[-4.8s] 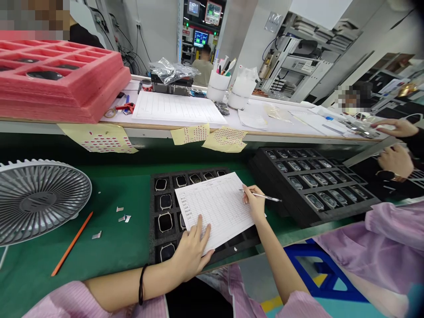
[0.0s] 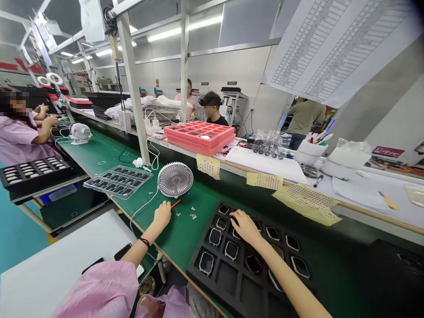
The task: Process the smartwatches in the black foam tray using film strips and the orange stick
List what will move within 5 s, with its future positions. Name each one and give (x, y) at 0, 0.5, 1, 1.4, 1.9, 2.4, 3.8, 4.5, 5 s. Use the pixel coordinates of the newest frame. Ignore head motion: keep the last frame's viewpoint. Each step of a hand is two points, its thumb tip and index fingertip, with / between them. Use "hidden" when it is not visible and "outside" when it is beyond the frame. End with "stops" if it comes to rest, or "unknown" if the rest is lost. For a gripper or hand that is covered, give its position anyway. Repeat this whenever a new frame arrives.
orange stick: (174, 205) (174, 209) (201, 200) (212, 209) (212, 208) (202, 216) (215, 215) (221, 215) (223, 212)
smartwatch: (224, 209) (224, 208) (222, 204) (217, 208) (217, 208) (215, 210) (226, 203) stops
smartwatch: (240, 215) (240, 215) (240, 215) (240, 215) (240, 215) (240, 215) (229, 208) stops
left hand: (168, 209)/(170, 208) (173, 208)/(173, 207) (203, 202)/(204, 211) (215, 209)/(211, 223) (214, 209)/(211, 222) (212, 205)/(208, 218) (215, 214)/(215, 225) (222, 215)/(220, 230) (223, 213)/(221, 227)
right hand: (233, 218)/(229, 217) (222, 206)/(224, 207) (221, 198)/(219, 200) (215, 199)/(216, 205) (214, 198)/(216, 207) (213, 201)/(215, 212) (230, 205)/(229, 201) (224, 202)/(227, 209) (226, 201)/(229, 219)

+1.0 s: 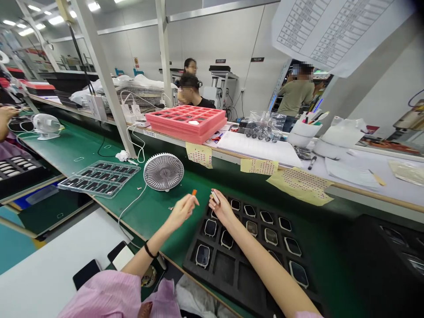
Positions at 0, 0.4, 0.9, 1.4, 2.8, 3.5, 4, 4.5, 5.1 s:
orange stick: (192, 196) (205, 205) (204, 204) (194, 213) (208, 210) (215, 210) (217, 208) (195, 203) (192, 209)
smartwatch: (215, 197) (210, 202) (210, 202) (208, 205) (219, 196) stops
smartwatch: (235, 204) (235, 204) (235, 204) (235, 204) (223, 201) (220, 203) (222, 205) (228, 202) (233, 200)
left hand: (194, 198)/(196, 207) (208, 204)/(205, 218) (207, 204)/(205, 217) (204, 200)/(201, 213) (209, 209)/(209, 220) (216, 211)/(214, 225) (217, 208)/(216, 222) (203, 204)/(197, 215) (195, 209)/(194, 215)
right hand: (214, 190)/(212, 193) (207, 193)/(209, 199) (207, 192)/(209, 201) (205, 195)/(208, 206) (224, 197)/(223, 193) (217, 196)/(221, 202) (219, 195)/(224, 213) unknown

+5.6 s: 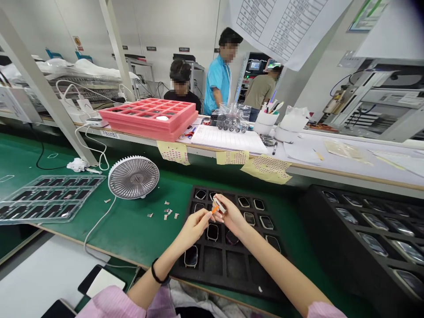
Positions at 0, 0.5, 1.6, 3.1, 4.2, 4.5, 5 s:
orange stick: (213, 211) (213, 212) (190, 205) (220, 211) (210, 209) (177, 208) (166, 213)
smartwatch: (219, 205) (219, 207) (215, 201) (230, 198) stops
smartwatch: (244, 202) (244, 202) (244, 202) (227, 207) (219, 211) (245, 196) (244, 201)
left hand: (212, 212)/(213, 222) (213, 213)/(213, 226) (199, 205)/(191, 216) (221, 212)/(220, 227) (218, 211)/(212, 220) (184, 209)/(179, 218) (173, 213)/(167, 222)
right hand: (216, 195)/(216, 202) (216, 196)/(217, 205) (215, 191)/(215, 198) (223, 196)/(223, 205) (221, 203)/(218, 205) (243, 192)/(242, 194) (257, 199)/(260, 202)

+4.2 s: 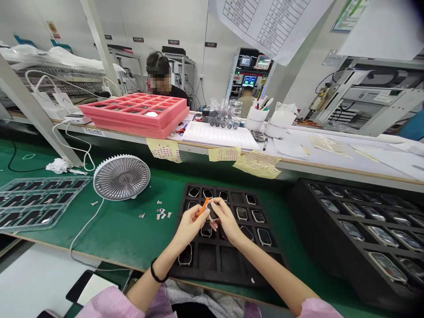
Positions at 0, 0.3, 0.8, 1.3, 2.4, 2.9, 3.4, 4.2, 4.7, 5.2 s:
orange stick: (203, 208) (169, 208) (158, 214) (201, 207) (210, 213) (196, 207) (162, 210) (193, 213) (205, 219) (219, 223)
smartwatch: (212, 209) (237, 193) (236, 197) stops
smartwatch: (251, 199) (250, 199) (250, 198) (225, 197) (214, 210) (214, 207) (251, 196) stops
smartwatch: (258, 216) (258, 216) (258, 216) (258, 216) (258, 216) (258, 216) (258, 216) (255, 214) (242, 210) (224, 216)
left hand: (210, 209)/(205, 218) (177, 209)/(171, 218) (165, 213)/(160, 222) (199, 210)/(201, 218) (210, 214)/(211, 228) (203, 208)/(195, 219) (169, 209)/(163, 220) (196, 214)/(196, 221) (206, 219)/(208, 229) (218, 223)/(217, 238)
right hand: (213, 201)/(211, 203) (236, 188)/(234, 190) (249, 194)/(251, 197) (226, 190)/(224, 191) (210, 197)/(214, 213) (217, 198)/(215, 200) (250, 194)/(251, 194) (253, 207)/(258, 211) (245, 205)/(246, 201) (224, 206)/(225, 214)

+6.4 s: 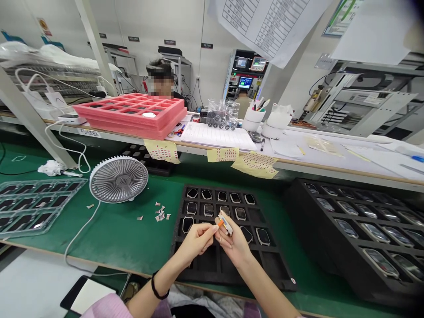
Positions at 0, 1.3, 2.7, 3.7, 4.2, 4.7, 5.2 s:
orange stick: (219, 225) (166, 204) (193, 217) (227, 226) (227, 222) (216, 215) (161, 212)
smartwatch: (226, 224) (248, 206) hidden (260, 217) stops
smartwatch: (240, 214) (240, 214) (239, 217) (236, 222) (236, 218) (228, 216) (241, 214)
left hand: (218, 224)/(216, 239) (176, 209)/(175, 220) (192, 220)/(197, 217) (226, 229)/(225, 243) (227, 222)/(227, 236) (225, 217)/(219, 226) (164, 212)/(160, 219)
right hand: (222, 212)/(224, 227) (247, 202)/(245, 201) (237, 216)/(243, 216) (232, 210)/(229, 215) (229, 206)/(225, 213) (224, 209)/(220, 211) (241, 209)/(238, 208)

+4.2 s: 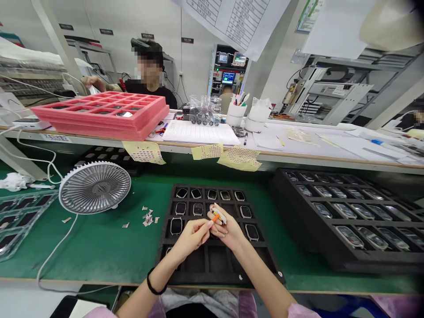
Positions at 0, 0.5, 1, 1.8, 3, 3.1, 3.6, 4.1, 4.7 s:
orange stick: (215, 219) (203, 215) (147, 217) (164, 221) (206, 222) (206, 222) (193, 221) (150, 222) (158, 221)
smartwatch: (220, 216) (212, 215) (228, 209) stops
smartwatch: (214, 209) (214, 209) (214, 209) (213, 206) (208, 218) (207, 220) (201, 220) (212, 208) hidden
left hand: (214, 220)/(215, 234) (211, 215)/(206, 225) (151, 217)/(147, 225) (167, 222)/(168, 221) (204, 224)/(207, 240) (205, 224)/(206, 240) (203, 220)/(200, 230) (156, 221)/(153, 228) (163, 222)/(162, 218)
right hand: (215, 204)/(211, 210) (211, 207)/(208, 209) (229, 204)/(226, 203) (209, 207)/(210, 204) (207, 205)/(206, 210) (206, 206)/(205, 211) (200, 210)/(200, 213) (213, 205)/(210, 203) (193, 210)/(197, 205)

